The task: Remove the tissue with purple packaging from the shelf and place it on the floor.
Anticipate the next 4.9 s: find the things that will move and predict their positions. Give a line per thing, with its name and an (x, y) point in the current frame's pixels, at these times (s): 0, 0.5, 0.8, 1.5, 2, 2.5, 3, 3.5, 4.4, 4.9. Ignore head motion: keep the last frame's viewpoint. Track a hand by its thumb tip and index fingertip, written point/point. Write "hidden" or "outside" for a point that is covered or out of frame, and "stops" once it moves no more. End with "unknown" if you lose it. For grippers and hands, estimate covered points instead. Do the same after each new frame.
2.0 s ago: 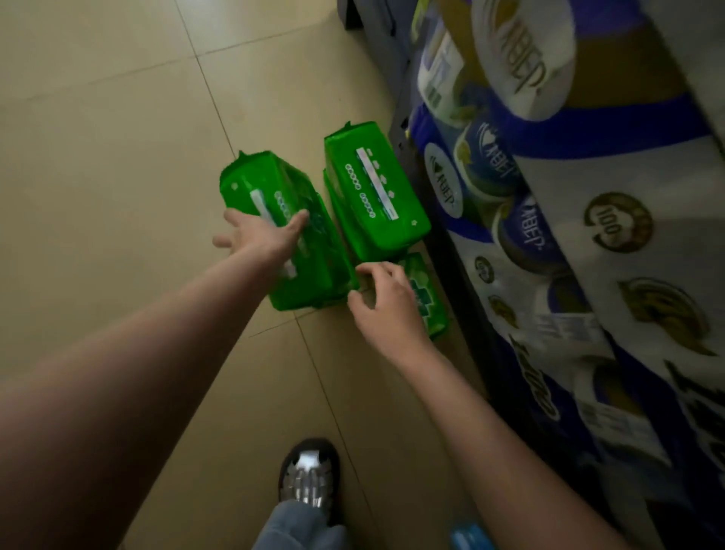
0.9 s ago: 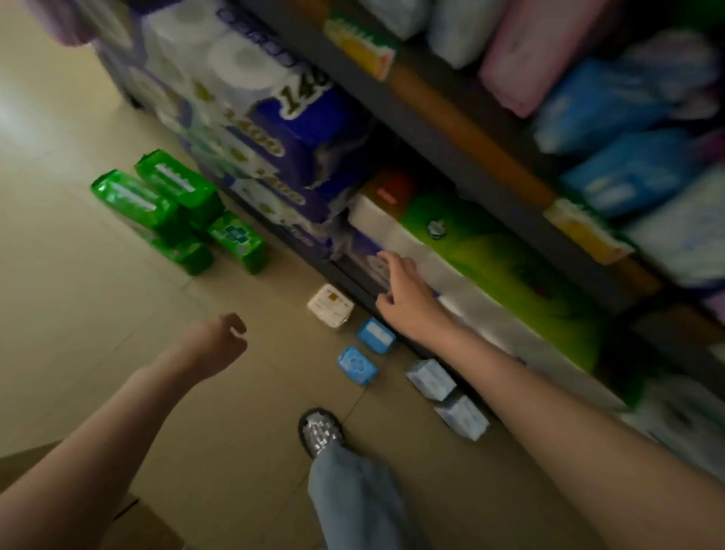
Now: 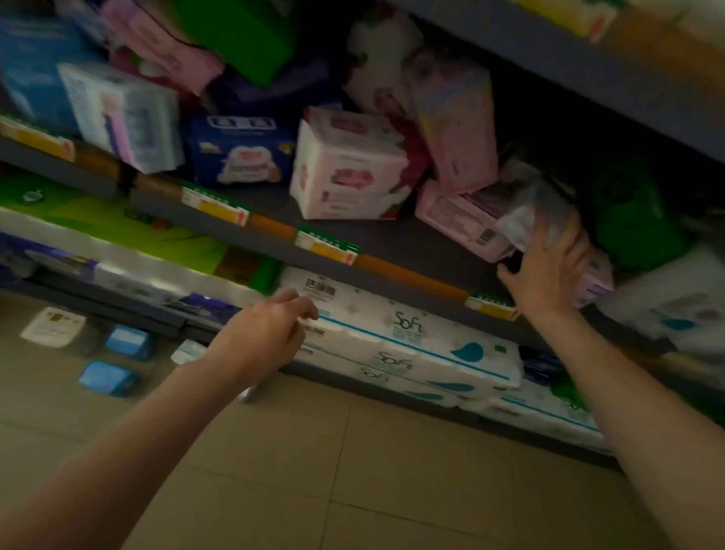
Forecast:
white and blue cotton pack: (532, 210) (605, 278) (531, 336) (466, 382) (307, 395) (157, 429) (152, 456) (194, 421) (170, 387) (182, 385)
pink cartoon tissue pack: (594, 278) (594, 278) (594, 278) (581, 260) (380, 356) (243, 382) (265, 445) (297, 392) stops
left hand: (308, 318)/(322, 305) (443, 238)/(422, 252) (474, 294)/(446, 293) (431, 348)/(414, 331) (301, 356)/(289, 341) (194, 391)/(170, 374) (174, 444)/(163, 418) (193, 417)/(191, 395) (101, 466)/(104, 445) (158, 411)/(163, 394)
right hand: (504, 268)/(544, 210) (506, 292)/(542, 244) (543, 331)/(535, 292) (621, 249)/(615, 256) (400, 417)/(410, 370) (238, 407)/(275, 384) (265, 422)/(270, 429) (263, 398)/(276, 399) (184, 404)/(177, 375) (232, 399)/(226, 380)

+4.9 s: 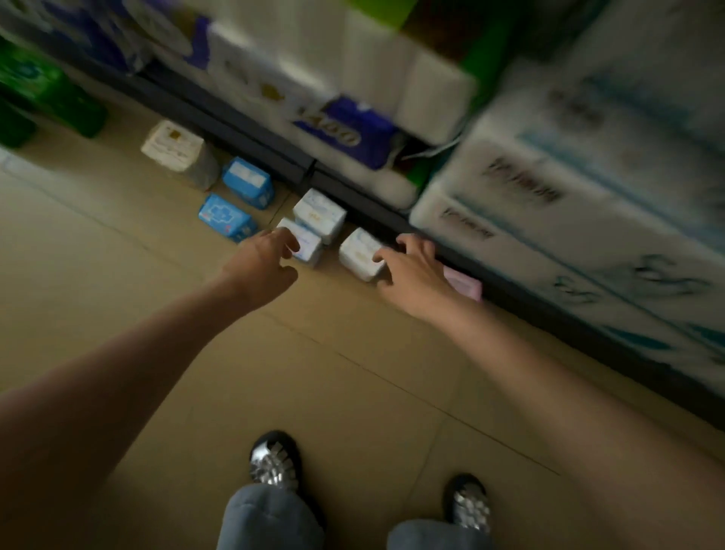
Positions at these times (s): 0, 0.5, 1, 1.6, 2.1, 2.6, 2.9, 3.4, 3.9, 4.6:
green tissue pack: hidden hidden hidden hidden hidden hidden hidden (344, 313) (343, 295) (315, 395)
pink cartoon tissue pack: hidden hidden hidden hidden hidden hidden outside (499, 399) (455, 281) (459, 279)

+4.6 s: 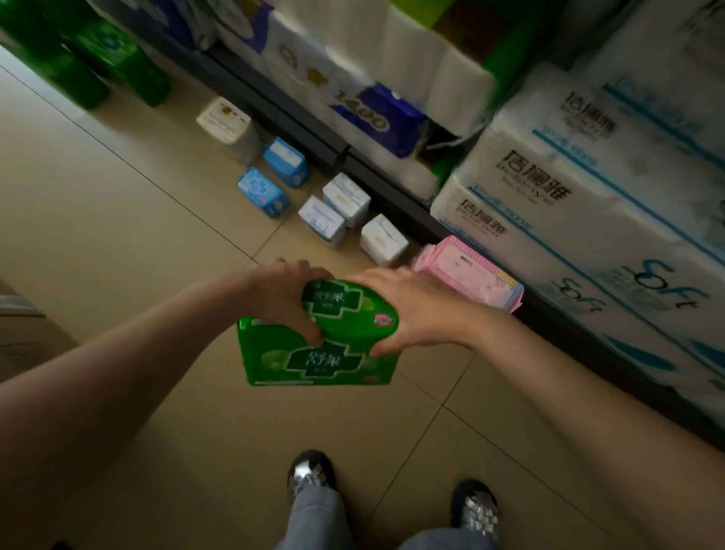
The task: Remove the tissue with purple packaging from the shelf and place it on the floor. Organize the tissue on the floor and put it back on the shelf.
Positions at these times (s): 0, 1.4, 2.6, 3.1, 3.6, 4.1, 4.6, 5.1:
green tissue pack: (321, 333) outside (20, 85) stops
small blue tissue pack: outside outside outside outside outside outside outside (97, 164)
small blue tissue pack: outside outside outside outside outside outside outside (209, 187)
left hand: (323, 340)/(335, 278) outside outside outside unknown
right hand: (367, 351)/(342, 270) outside outside outside outside outside outside (203, 200)/(232, 170)

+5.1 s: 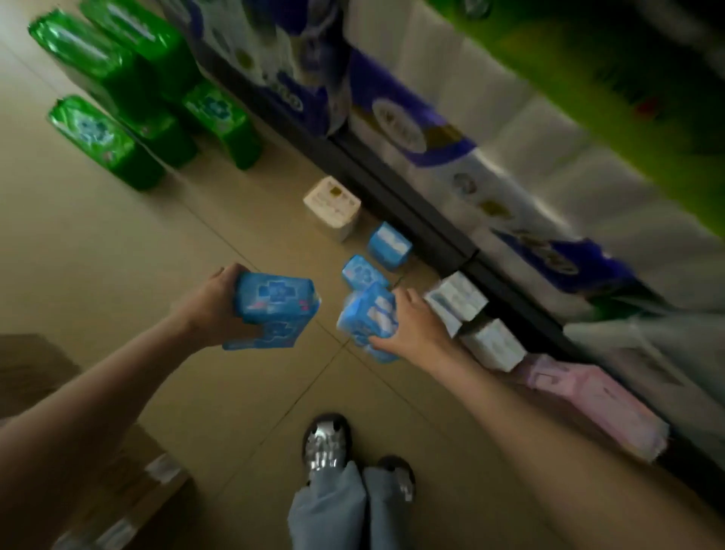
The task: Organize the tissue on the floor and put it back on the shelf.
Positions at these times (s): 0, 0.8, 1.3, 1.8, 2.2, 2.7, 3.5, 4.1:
small blue tissue pack: (273, 310) (328, 300) (322, 298) stops
small blue tissue pack: (369, 320) (360, 285) stops
left hand: (266, 340)/(252, 287) (307, 313)/(318, 268) outside unknown
right hand: (367, 337)/(389, 295) (385, 291)/(395, 279) outside unknown

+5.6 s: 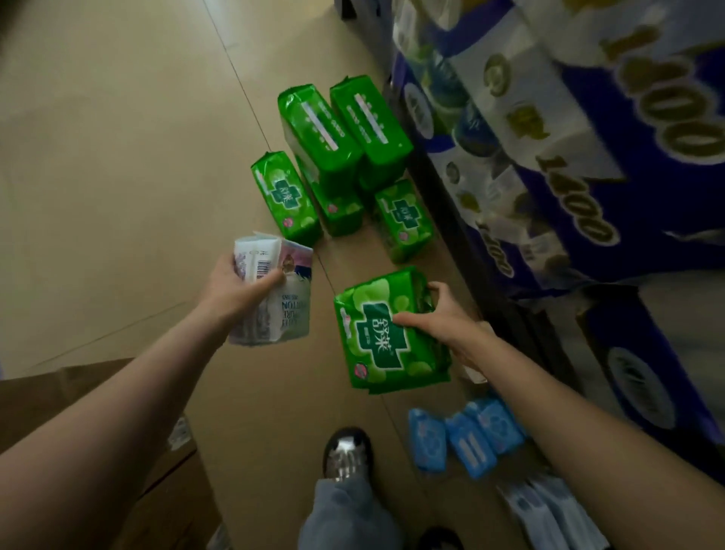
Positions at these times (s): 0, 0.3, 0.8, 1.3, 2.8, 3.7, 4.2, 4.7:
white and pink cotton pack: (273, 290) (270, 303) (311, 347) outside outside outside stops
green tissue pack: (391, 331) (372, 265) (361, 239) stops
left hand: (285, 274)/(264, 264) (283, 294)/(258, 278) (308, 343)/(310, 329) outside outside unknown
right hand: (391, 315)/(422, 285) (357, 262)/(391, 235) (348, 314)/(350, 307) outside outside unknown

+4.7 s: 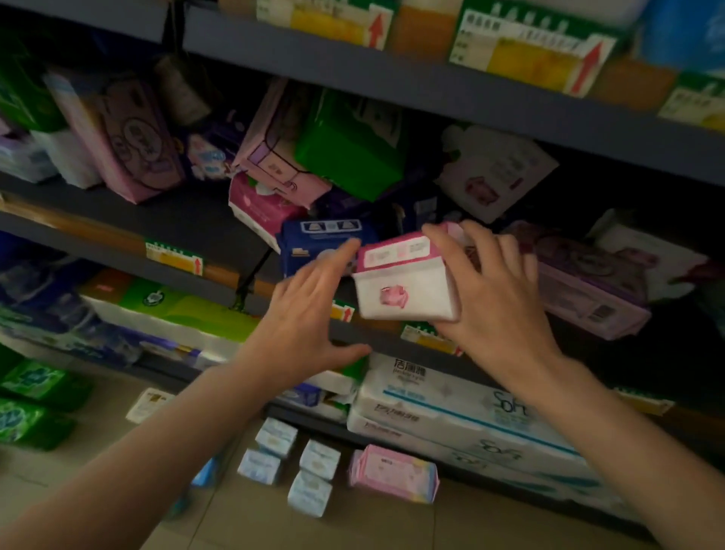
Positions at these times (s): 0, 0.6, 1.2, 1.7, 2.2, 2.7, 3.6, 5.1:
white and pink Tianning pack: (413, 278) (357, 258) (185, 291) (99, 335) outside outside outside outside
green tissue pack: (353, 142) (353, 142) (346, 142) (287, 263) (23, 457) outside outside outside
left hand: (375, 348)/(363, 238) (347, 270)/(295, 233) (160, 293)/(160, 292) (85, 336)/(102, 332) outside outside outside outside
right hand: (424, 315)/(436, 222) (460, 256)/(485, 209) (382, 132)/(365, 158) (292, 310)/(332, 287) (71, 441)/(101, 414) outside outside outside

